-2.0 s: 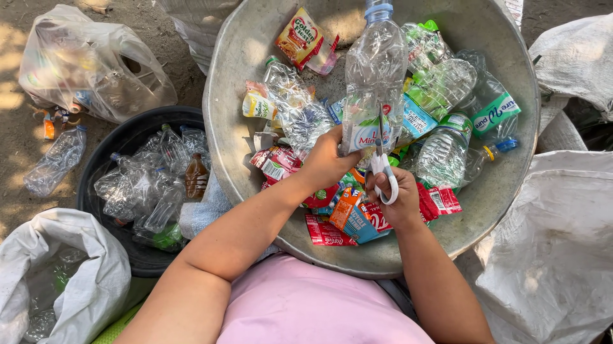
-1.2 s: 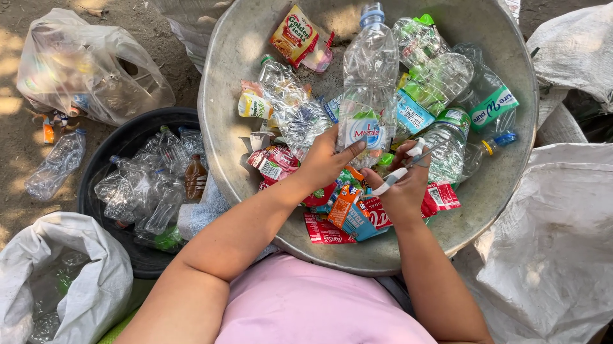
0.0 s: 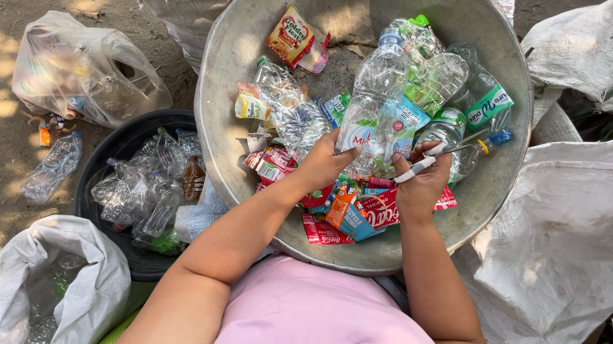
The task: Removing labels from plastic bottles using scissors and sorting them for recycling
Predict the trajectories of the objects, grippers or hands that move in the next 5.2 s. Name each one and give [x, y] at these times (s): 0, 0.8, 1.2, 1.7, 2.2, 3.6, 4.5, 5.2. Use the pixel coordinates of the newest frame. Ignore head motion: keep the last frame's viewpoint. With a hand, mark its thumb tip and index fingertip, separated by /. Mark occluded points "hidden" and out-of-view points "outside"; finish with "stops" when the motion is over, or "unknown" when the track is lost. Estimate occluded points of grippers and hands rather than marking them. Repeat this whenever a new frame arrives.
white-handled scissors: [436, 156] [453, 146] [444, 147] [448, 148] [464, 147] [459, 145] [457, 141] [466, 141]
large clear bottle with blue neck: [375, 100] [381, 101] [390, 108] [375, 99] [385, 98] [378, 91] [390, 98] [385, 99]
right hand: [392, 152]/[424, 149] [398, 150]/[427, 143] [392, 152]/[413, 151] [398, 151]/[415, 151] [414, 151]/[430, 149] [404, 163]/[420, 149] [402, 157]/[420, 147] [412, 152]/[432, 151]

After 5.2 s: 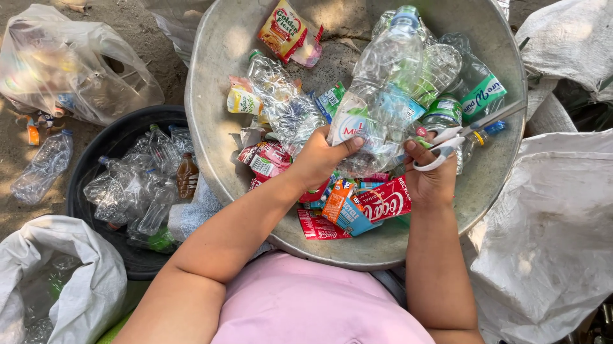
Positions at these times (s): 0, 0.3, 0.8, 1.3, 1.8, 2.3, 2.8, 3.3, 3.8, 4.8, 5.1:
white-handled scissors: [463, 134] [445, 131] [460, 133] [480, 141] [468, 144] [402, 144] [443, 138] [483, 135] [514, 141] [359, 153] [366, 153]
large clear bottle with blue neck: [380, 93] [368, 87] [388, 119] [389, 120] [326, 71] [267, 85] [285, 82] stops
Le Minerale label: [364, 132] [352, 122] [366, 135] [364, 143] [369, 160] [307, 152] [367, 187] [351, 201] stops
clear Nature's Spring bottle: [429, 76] [429, 76] [429, 76] [429, 76] [429, 76] [429, 76] [429, 76] [453, 79] [453, 58] [310, 64] [308, 80]
light blue Nature's Spring label: [404, 105] [404, 105] [404, 105] [404, 105] [404, 105] [404, 105] [404, 105] [428, 102] [430, 85] [322, 103] [324, 117]
left hand: [360, 141]/[358, 137] [357, 134]/[352, 128] [365, 158]/[366, 145] [362, 171]/[357, 124] [316, 99]/[300, 69] [285, 106]/[265, 66] [354, 188]/[356, 176] [403, 104]/[392, 86] [414, 79]/[409, 68] [321, 80]/[325, 72] [339, 103]/[347, 91]
right hand: [409, 146]/[428, 144] [385, 153]/[401, 144] [405, 150]/[428, 138] [426, 148]/[440, 141] [405, 158]/[433, 149] [394, 153]/[399, 135] [411, 134]/[432, 137] [447, 127]/[463, 134] [476, 140]/[473, 127] [362, 183]/[331, 177] [374, 185]/[335, 178]

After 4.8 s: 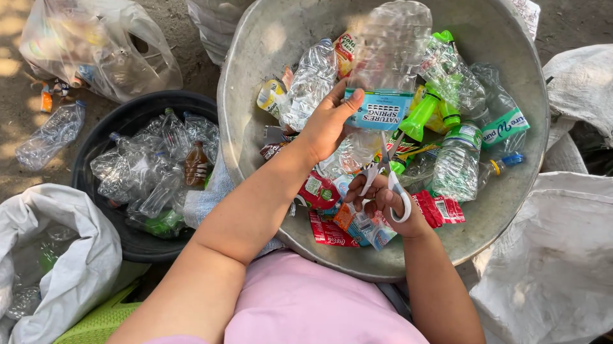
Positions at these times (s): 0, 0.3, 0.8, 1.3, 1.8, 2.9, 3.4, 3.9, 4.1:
clear Nature's Spring bottle: [388, 72] [402, 86] [394, 83] [389, 80] [395, 86] [393, 84] [402, 89] [405, 90] [406, 94]
light blue Nature's Spring label: [379, 110] [393, 123] [384, 120] [381, 115] [386, 123] [384, 119] [389, 124] [391, 126] [392, 129]
left hand: [360, 89]/[363, 82] [376, 114]/[385, 103] [375, 126]/[384, 119] [371, 119]/[384, 109] [377, 126]/[389, 119] [369, 119]/[381, 111] [374, 126]/[388, 119] [374, 128]/[389, 122] [376, 132]/[390, 125]
right hand: [386, 194]/[352, 184] [398, 197]/[356, 185] [406, 191]/[357, 188] [402, 193]/[357, 189] [392, 184]/[364, 191] [381, 179]/[368, 195] [392, 180]/[371, 194] [387, 179]/[370, 194] [394, 177]/[371, 191]

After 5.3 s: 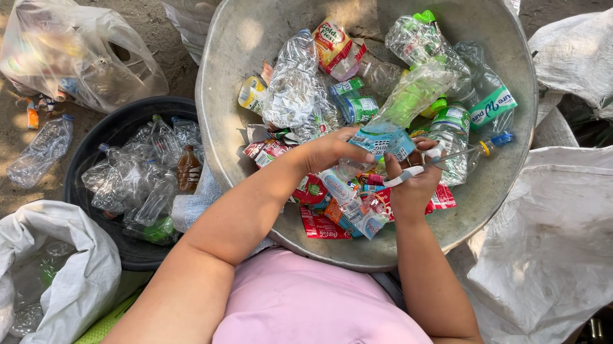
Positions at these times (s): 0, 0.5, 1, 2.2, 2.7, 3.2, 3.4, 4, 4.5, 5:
white-handled scissors: [429, 162] [452, 163] [430, 161] [450, 156] [452, 161] [454, 152] [465, 155] [461, 167] stops
large clear bottle with blue neck: [291, 80] [291, 80] [291, 80] [291, 80] [291, 80] [291, 80] [291, 80] [304, 73] [324, 123] [328, 137]
clear Nature's Spring bottle: [404, 110] [414, 130] [413, 136] [415, 136] [400, 104] [276, 38] [285, 43] [268, 67] stops
light blue Nature's Spring label: [382, 141] [395, 134] [384, 142] [385, 152] [368, 173] [368, 186] [372, 178] [384, 169] stops
left hand: [366, 162]/[378, 146] [378, 156]/[364, 108] [360, 167]/[372, 128] [344, 159]/[371, 132] [330, 139]/[358, 105] [285, 66]/[259, 42] [283, 82]/[258, 55] [311, 122]/[325, 123] [349, 169]/[372, 167] [332, 140]/[308, 103]
right hand: [385, 150]/[419, 148] [408, 146]/[442, 151] [391, 152]/[422, 149] [393, 163]/[418, 150] [397, 182]/[413, 158] [411, 179]/[408, 157] [420, 163]/[426, 148] [419, 155]/[428, 151] stops

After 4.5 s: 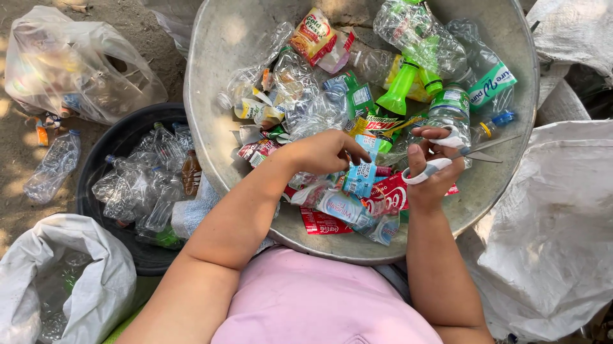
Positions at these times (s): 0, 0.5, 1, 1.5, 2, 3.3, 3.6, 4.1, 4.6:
white-handled scissors: [459, 153] [455, 153] [396, 147] [358, 164] [378, 156] [418, 149] [503, 165] [508, 163] [508, 162]
large clear bottle with blue neck: [311, 119] [321, 132] [324, 113] [297, 84] [337, 122] [301, 88] [286, 95] stops
Le Minerale label: [345, 210] [345, 210] [345, 210] [361, 213] stops
green Mountain Dew bottle: [391, 107] [391, 107] [391, 107] [391, 107] [391, 107] [391, 107] [391, 107] [407, 98] [420, 81]
left hand: [344, 164]/[368, 159] [327, 135]/[300, 99] [325, 116]/[308, 83] [292, 88]/[271, 58] [336, 117]/[333, 91] [306, 93]/[307, 69] [332, 104]/[337, 86] [405, 104]/[392, 87] [422, 101]/[406, 73]
right hand: [414, 142]/[423, 138] [411, 144]/[420, 139] [368, 177]/[352, 156] [343, 188]/[339, 174] [351, 164]/[371, 145] [391, 145]/[412, 132] [466, 142]/[480, 138] [471, 141]/[485, 135] [470, 142]/[485, 134]

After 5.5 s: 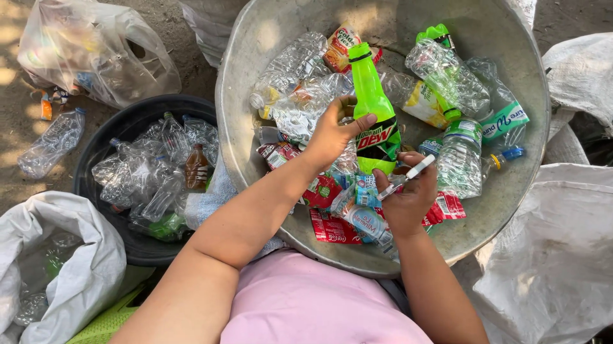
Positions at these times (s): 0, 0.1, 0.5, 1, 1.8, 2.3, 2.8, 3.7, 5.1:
white-handled scissors: [404, 180] [397, 181] [401, 192] [363, 183] [364, 177] [367, 173] [364, 169] [358, 170] [363, 169]
green Mountain Dew bottle: [374, 110] [373, 112] [360, 98] [335, 78] [355, 85] [351, 85] stops
left hand: [376, 116]/[358, 99] [382, 114]/[367, 105] [361, 111]/[365, 99] [320, 86]/[357, 76] [337, 128]/[366, 94] [338, 126]/[363, 90] [344, 109]/[359, 92] [334, 87]/[361, 92] [338, 97]/[360, 90]
right hand: [375, 169]/[409, 160] [371, 168]/[405, 161] [361, 191]/[391, 164] [378, 215]/[334, 201] [391, 206]/[336, 201] [408, 195]/[336, 200] [397, 188]/[342, 203] [359, 202]/[337, 190] [381, 199]/[338, 197]

